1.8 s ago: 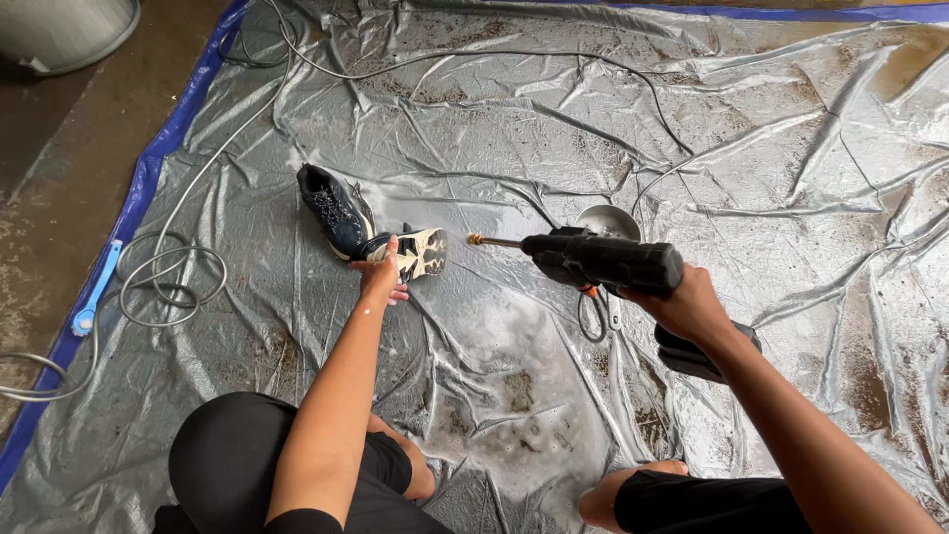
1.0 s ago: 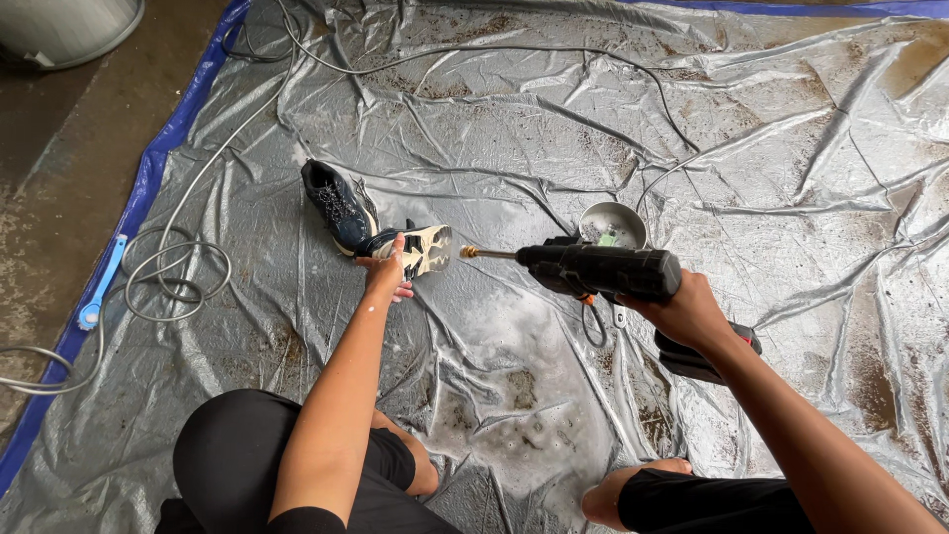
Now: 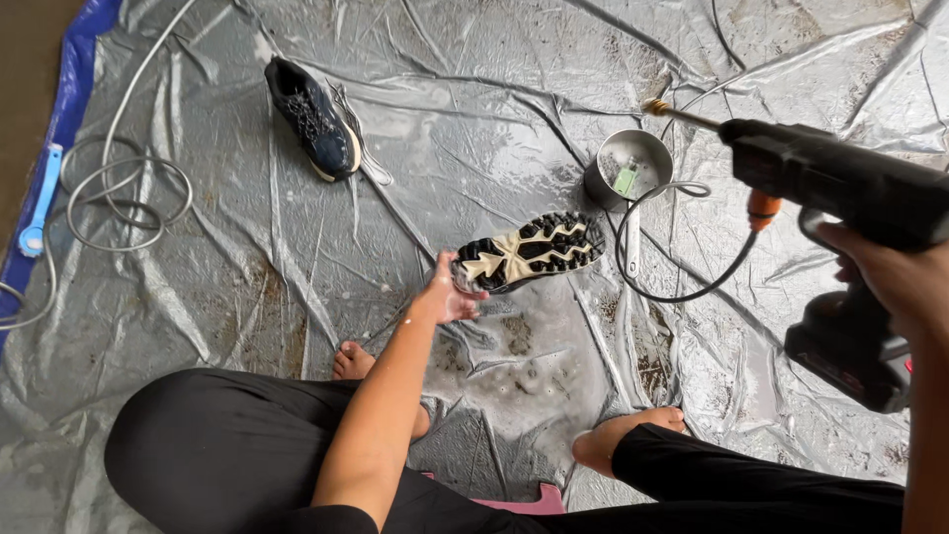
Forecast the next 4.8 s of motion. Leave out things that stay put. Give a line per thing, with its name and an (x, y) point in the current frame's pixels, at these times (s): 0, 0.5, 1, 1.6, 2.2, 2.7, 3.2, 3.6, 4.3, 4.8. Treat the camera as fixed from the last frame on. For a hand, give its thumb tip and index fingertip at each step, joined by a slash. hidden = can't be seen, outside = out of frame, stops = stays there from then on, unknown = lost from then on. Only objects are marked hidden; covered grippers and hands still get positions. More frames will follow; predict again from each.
navy sneaker with cream sole: (525, 254) (523, 250) (538, 252) (571, 209) (563, 196) (537, 233) (549, 262) (546, 265) (560, 279) (565, 278)
black cordless pressure washer gun: (845, 185) (847, 238) (759, 310) (737, 276) stops
green scrub brush: (626, 178) (626, 178) (626, 178) (626, 178) (625, 155) (563, 207) (544, 236) (550, 239) (555, 254) (537, 272)
left hand: (452, 257)/(482, 287) (520, 276)/(481, 238) (531, 297)/(506, 249) (545, 255)/(536, 192) (539, 247)/(528, 191) (527, 281)/(500, 226) (528, 313)/(516, 257) (528, 309)/(517, 258) (537, 316)/(527, 263) (538, 310)/(526, 260)
right hand: (817, 229)/(846, 235) (839, 256)/(849, 281) (747, 325)/(741, 340) (685, 160)/(688, 170) (622, 160)/(636, 145) (582, 196)/(595, 209) (560, 212)/(582, 219) (568, 229)/(584, 242) (575, 227)/(584, 240) (548, 247)/(570, 258)

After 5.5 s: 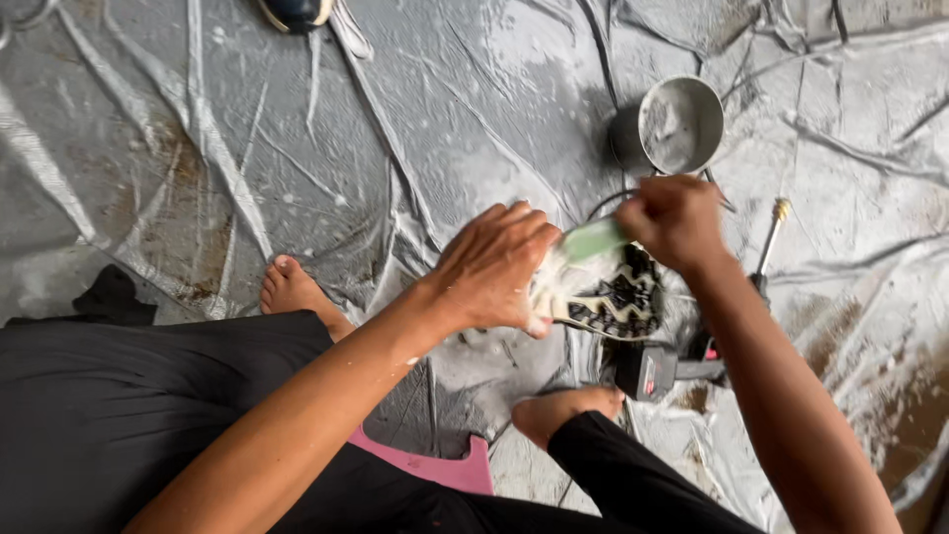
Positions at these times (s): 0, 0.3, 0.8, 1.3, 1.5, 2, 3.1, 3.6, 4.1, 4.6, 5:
navy sneaker with cream sole: (593, 292) (590, 299) (594, 307) (546, 213) (513, 181) (506, 160) (406, 136) (406, 129) (416, 127) (422, 119) (422, 113)
black cordless pressure washer gun: (718, 353) (718, 353) (718, 353) (718, 353) (718, 353) (784, 376) hidden hidden hidden hidden hidden
green scrub brush: (593, 240) (575, 265) (565, 283) (729, 132) (675, 146) stops
left hand: (539, 336)/(550, 255) (543, 331)/(550, 254) (541, 346)/(552, 265) (541, 278)/(506, 217) (514, 237)/(468, 194) (515, 208)/(465, 143) (402, 177)/(389, 87) (412, 181)/(379, 89) (415, 167)/(378, 83) (414, 163)/(377, 73) (409, 157)/(375, 66)
right hand: (630, 207)/(655, 232) (615, 236)/(633, 240) (598, 247)/(614, 265) (735, 140)/(755, 153) (766, 183)/(792, 177) (699, 347)/(695, 349) (761, 360)/(763, 361) (751, 376)/(782, 367) (735, 403)/(756, 385) (720, 373)/(739, 364) (702, 364)/(726, 354)

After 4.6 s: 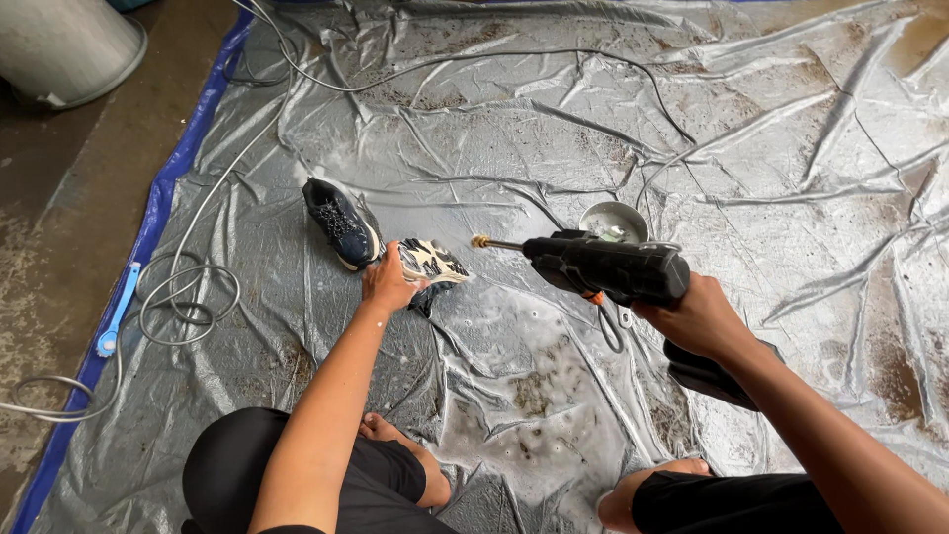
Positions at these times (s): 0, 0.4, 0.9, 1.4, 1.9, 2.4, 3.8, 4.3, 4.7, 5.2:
navy sneaker with cream sole: (429, 267) (428, 264) (425, 263) (425, 269) (424, 264) (432, 248) (420, 248) (422, 249) (429, 245) (429, 241)
black cordless pressure washer gun: (611, 268) (606, 266) (611, 266) (608, 269) (592, 269) (590, 267) (564, 295) (565, 299) (556, 292) (540, 289)
left hand: (430, 290)/(401, 254) (427, 288)/(399, 251) (420, 288)/(393, 250) (404, 304)/(395, 253) (423, 291)/(394, 248) (438, 247)/(412, 225) (414, 244)/(370, 219) (426, 244)/(371, 226) (432, 241)/(374, 228) (436, 245)/(388, 215)
right hand: (629, 316)/(655, 316) (618, 316)/(648, 316) (625, 318)/(656, 315) (644, 330)/(654, 308) (653, 331)/(667, 319) (660, 323)/(667, 300) (635, 340)/(669, 337) (633, 342)/(661, 338) (627, 338)/(646, 332) (618, 335)/(633, 326)

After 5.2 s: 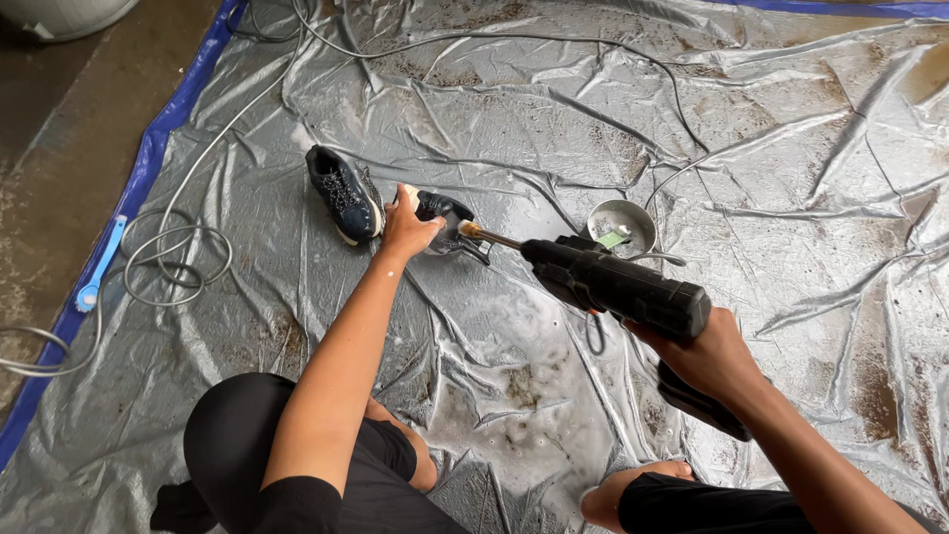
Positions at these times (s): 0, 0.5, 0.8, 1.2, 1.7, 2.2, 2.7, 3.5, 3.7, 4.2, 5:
navy sneaker with cream sole: (442, 223) (442, 217) (441, 211) (432, 218) (429, 216) (444, 215) (447, 215) (439, 217) (440, 217) (429, 216) (446, 249)
black cordless pressure washer gun: (620, 288) (613, 275) (610, 282) (621, 291) (656, 285) (679, 277) (676, 275) (684, 274) (681, 269) (664, 288) (652, 277)
left hand: (449, 227)/(401, 191) (435, 225)/(426, 193) (437, 221)/(426, 194) (433, 226)/(406, 209) (435, 242)/(398, 206) (449, 245)/(422, 206) (456, 245)/(429, 201) (449, 241)/(414, 195) (458, 247)/(413, 206) (444, 238)/(396, 177) (429, 236)/(404, 220)
right hand: (636, 336)/(650, 329) (628, 329)/(648, 320) (623, 332)/(647, 326) (636, 341)/(657, 332) (675, 334)/(688, 322) (693, 333)/(702, 305) (693, 326)/(707, 296) (701, 331)/(715, 302) (699, 324)/(712, 302) (685, 338)/(703, 327) (676, 320)/(689, 298)

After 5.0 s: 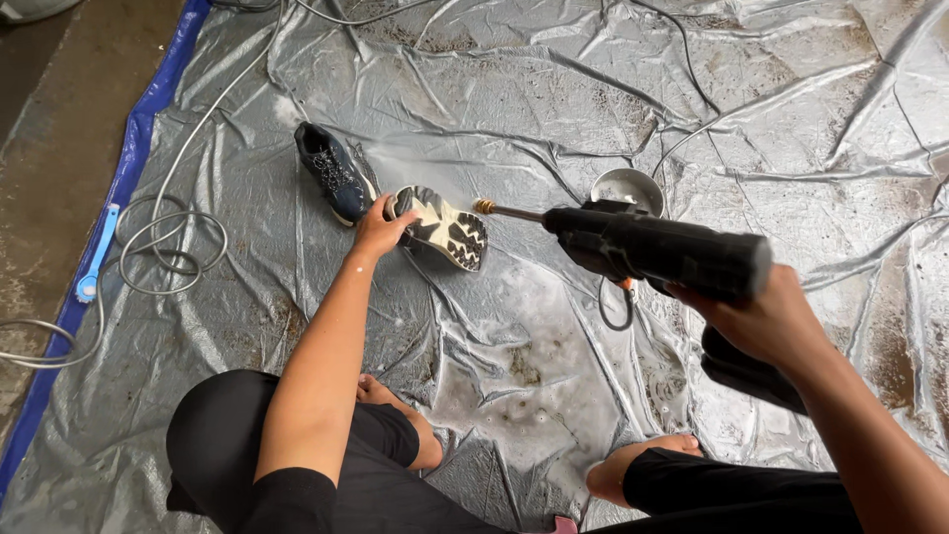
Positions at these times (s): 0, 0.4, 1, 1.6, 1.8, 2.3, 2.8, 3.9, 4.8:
navy sneaker with cream sole: (440, 228) (441, 228) (435, 240) (439, 241) (444, 230) (449, 219) (451, 225) (442, 235) (463, 232)
black cordless pressure washer gun: (657, 254) (631, 202) (650, 214) (672, 226) (665, 233) (671, 221) (681, 219) (686, 229) (601, 250)
left hand: (421, 216)/(396, 199) (422, 207)/(395, 200) (432, 245)/(386, 213) (434, 223)/(388, 223) (434, 211)/(395, 199) (453, 226)/(398, 215) (448, 220)/(399, 231) (425, 271)/(413, 226) (450, 268)/(458, 216)
right hand: (683, 300)/(697, 275) (650, 235)/(678, 239) (667, 253)/(699, 254) (687, 265)/(722, 248) (684, 270)/(727, 253) (696, 262)/(719, 242) (706, 260)/(730, 239) (710, 273)/(727, 242) (638, 286)/(656, 283)

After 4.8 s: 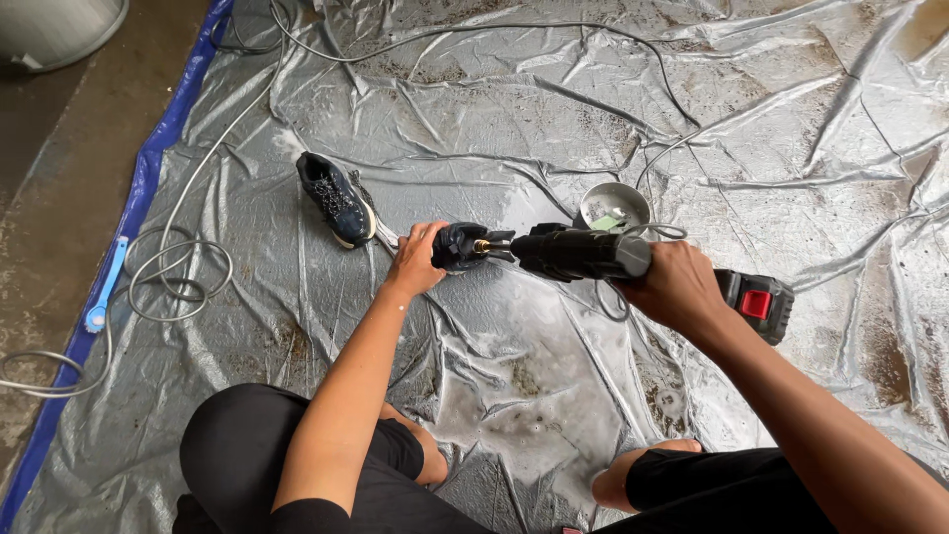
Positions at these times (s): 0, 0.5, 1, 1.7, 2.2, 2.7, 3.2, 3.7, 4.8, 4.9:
navy sneaker with cream sole: (457, 246) (461, 250) (453, 251) (441, 255) (434, 259) (439, 252) (414, 173) (421, 142) (388, 203) (390, 205)
black cordless pressure washer gun: (586, 255) (578, 264) (587, 251) (582, 260) (574, 262) (571, 252) (616, 211) (631, 211) (612, 234) (612, 232)
left hand: (446, 281)/(452, 232) (447, 285)/(454, 235) (442, 277)/(451, 231) (448, 259)/(425, 227) (406, 239)/(426, 272) (428, 247)/(451, 250) (374, 160)/(390, 160) (422, 129)/(392, 91) (319, 166)/(340, 174) (319, 167)/(345, 176)
right hand: (621, 287)/(639, 284) (612, 302)/(637, 296) (615, 284)/(637, 274) (613, 291)/(636, 287) (609, 296)/(632, 293) (591, 285)/(618, 293) (624, 256)/(639, 275) (633, 255)/(652, 280) (615, 279)/(632, 296) (612, 279)/(629, 296)

